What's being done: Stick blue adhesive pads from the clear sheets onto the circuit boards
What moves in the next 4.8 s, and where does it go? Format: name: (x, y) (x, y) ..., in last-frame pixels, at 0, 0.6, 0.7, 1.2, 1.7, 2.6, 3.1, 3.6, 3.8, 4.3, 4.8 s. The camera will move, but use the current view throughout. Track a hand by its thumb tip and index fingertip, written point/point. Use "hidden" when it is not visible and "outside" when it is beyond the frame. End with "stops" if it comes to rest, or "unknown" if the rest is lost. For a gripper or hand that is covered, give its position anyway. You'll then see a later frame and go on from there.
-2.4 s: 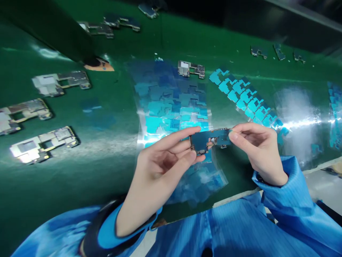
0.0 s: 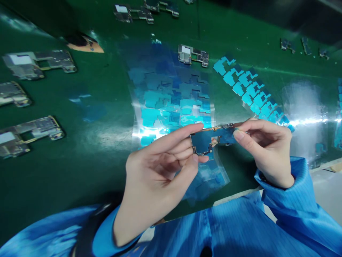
circuit board: (213, 138) (213, 138) (213, 139) (212, 138) (207, 140) (241, 59) (268, 55) (290, 52) (298, 51) stops
circuit board: (134, 14) (134, 14) (134, 14) (134, 14) (134, 14) (134, 14) (134, 14) hidden hidden hidden (175, 133)
blue adhesive pad: (212, 138) (212, 138) (212, 139) (210, 138) (206, 140) (241, 59) (268, 55) (290, 52) (298, 51) stops
left hand: (201, 151)/(203, 124) (200, 152)/(203, 125) (200, 151)/(203, 125) (203, 147)/(202, 127) (202, 145)/(200, 135) (190, 126)/(191, 117) (184, 126)/(191, 124) (185, 122)/(187, 120) (166, 106)/(160, 85) (142, 85)/(136, 97) (181, 114)/(185, 114)
right hand: (231, 133)/(234, 133) (230, 134)/(234, 133) (231, 133)/(234, 134) (230, 136)/(233, 134) (226, 139)/(229, 139) (247, 66)/(245, 76) (200, 32)/(198, 17) outside (164, 50)/(176, 43) (199, 163)/(194, 133) (208, 155)/(196, 151)

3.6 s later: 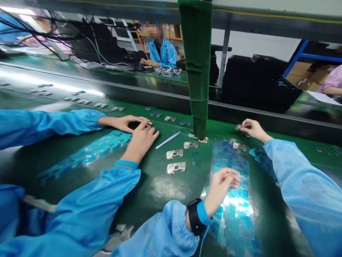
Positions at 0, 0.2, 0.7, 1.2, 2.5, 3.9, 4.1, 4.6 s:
circuit board: (243, 128) (231, 145) (228, 163) (237, 174) (249, 184) (250, 188) stops
blue adhesive pad: hidden hidden hidden hidden (265, 180) (250, 187) stops
left hand: (237, 174)/(236, 174) (232, 165)/(228, 157) (223, 157)/(221, 160) (232, 171)/(234, 171) (246, 183)/(244, 186) (248, 195)/(247, 179) stops
right hand: (238, 127)/(241, 128) (233, 148)/(235, 144) (238, 213)/(235, 186) (245, 206)/(237, 198) (279, 185)/(280, 188) (261, 187)/(264, 188) stops

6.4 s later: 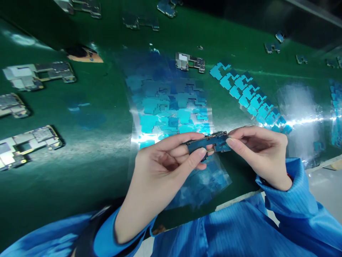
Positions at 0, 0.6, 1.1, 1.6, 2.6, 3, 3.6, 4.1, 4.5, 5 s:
circuit board: (207, 145) (209, 144) (251, 168) (283, 59) (339, 31) stops
blue adhesive pad: (207, 145) (209, 144) (251, 168) (283, 59) (339, 31) stops
clear sheet of blue pads: (189, 121) (189, 121) (189, 121) (189, 121) (189, 121) (193, 141) (194, 142) (196, 146) (206, 148) (219, 158)
left hand: (208, 150)/(207, 138) (206, 148)/(203, 137) (192, 150)/(186, 143) unknown
right hand: (226, 142)/(229, 142) (225, 140)/(230, 131) (208, 159)/(210, 150) (241, 67)/(236, 75) (204, 152)/(196, 133) (210, 153)/(201, 138) (205, 179)/(199, 138) (213, 155)/(206, 147) (216, 163)/(211, 166) (260, 181)/(255, 185)

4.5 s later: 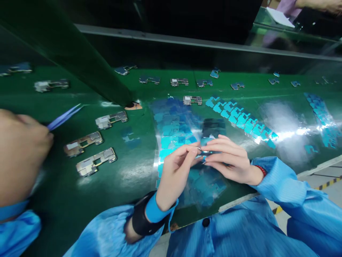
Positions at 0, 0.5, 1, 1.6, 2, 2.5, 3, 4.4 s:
circuit board: (180, 82) (180, 82) (180, 82) (180, 82) (180, 82) (180, 82) (180, 82) (200, 150)
blue adhesive pad: hidden hidden hidden hidden hidden (206, 149) (209, 101) (197, 129)
clear sheet of blue pads: (204, 153) (211, 157) (197, 151) (200, 150) (201, 148) stops
left hand: (198, 148)/(201, 156) (194, 154)/(198, 166) (189, 151)/(195, 158) (188, 144)/(192, 156) (192, 147)/(193, 158) (199, 153)/(198, 160) (186, 141)/(186, 131) (201, 145)/(197, 140)
right hand: (210, 161)/(206, 162) (229, 160)/(225, 162) (211, 157)/(205, 145) (211, 152)/(203, 147) (226, 152)/(214, 150) (215, 151)/(211, 141) (209, 106)/(212, 111) (217, 147)/(208, 131)

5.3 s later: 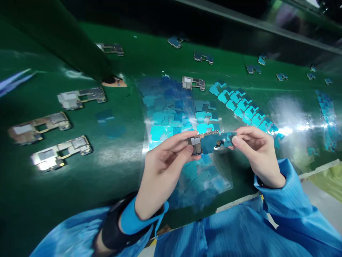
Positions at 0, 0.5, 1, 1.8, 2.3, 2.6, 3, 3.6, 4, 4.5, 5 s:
circuit board: (205, 142) (206, 142) (211, 145) (211, 147) (212, 147) (212, 147) (212, 146) (211, 146) (210, 146) (208, 147) (204, 149)
blue adhesive pad: (218, 141) (226, 148) (214, 142) (213, 147) (213, 148) (214, 147) (213, 147) (212, 147) (211, 147) (208, 147) (204, 150)
left hand: (196, 145)/(198, 133) (196, 150)/(200, 132) (198, 154)/(202, 135) (205, 156)/(206, 137) (200, 157)/(206, 136) (201, 157)/(205, 133) (202, 156)/(205, 135) (204, 155)/(205, 136) (205, 153)/(204, 136) (206, 152)/(204, 139) (206, 150)/(199, 147)
right hand: (231, 139)/(234, 138) (240, 141)/(240, 142) (225, 141)/(228, 139) (224, 142)/(227, 143) (224, 141)/(227, 143) (223, 141)/(227, 142) (224, 141)/(226, 141) (223, 141)/(226, 142) (223, 141)/(225, 142) (221, 143)/(224, 144) (218, 148)/(218, 148)

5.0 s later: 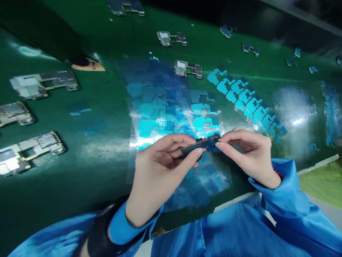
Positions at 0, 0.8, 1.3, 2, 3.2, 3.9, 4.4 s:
circuit board: (201, 146) (197, 148) (197, 141) (192, 144) (287, 54) stops
circuit board: (172, 39) (172, 39) (172, 39) (172, 39) (218, 22) (155, 125) (160, 130)
blue adhesive pad: (201, 146) (197, 148) (197, 141) (192, 144) (287, 54) stops
left hand: (203, 149)/(195, 145) (202, 149)/(190, 152) (189, 148)/(193, 135) (204, 147)/(192, 134) unknown
right hand: (217, 146)/(218, 146) (215, 145)/(217, 145) (219, 139)/(214, 141) (206, 154)/(209, 149) (208, 43)/(209, 39) (194, 152)/(189, 127) (210, 145)/(206, 122)

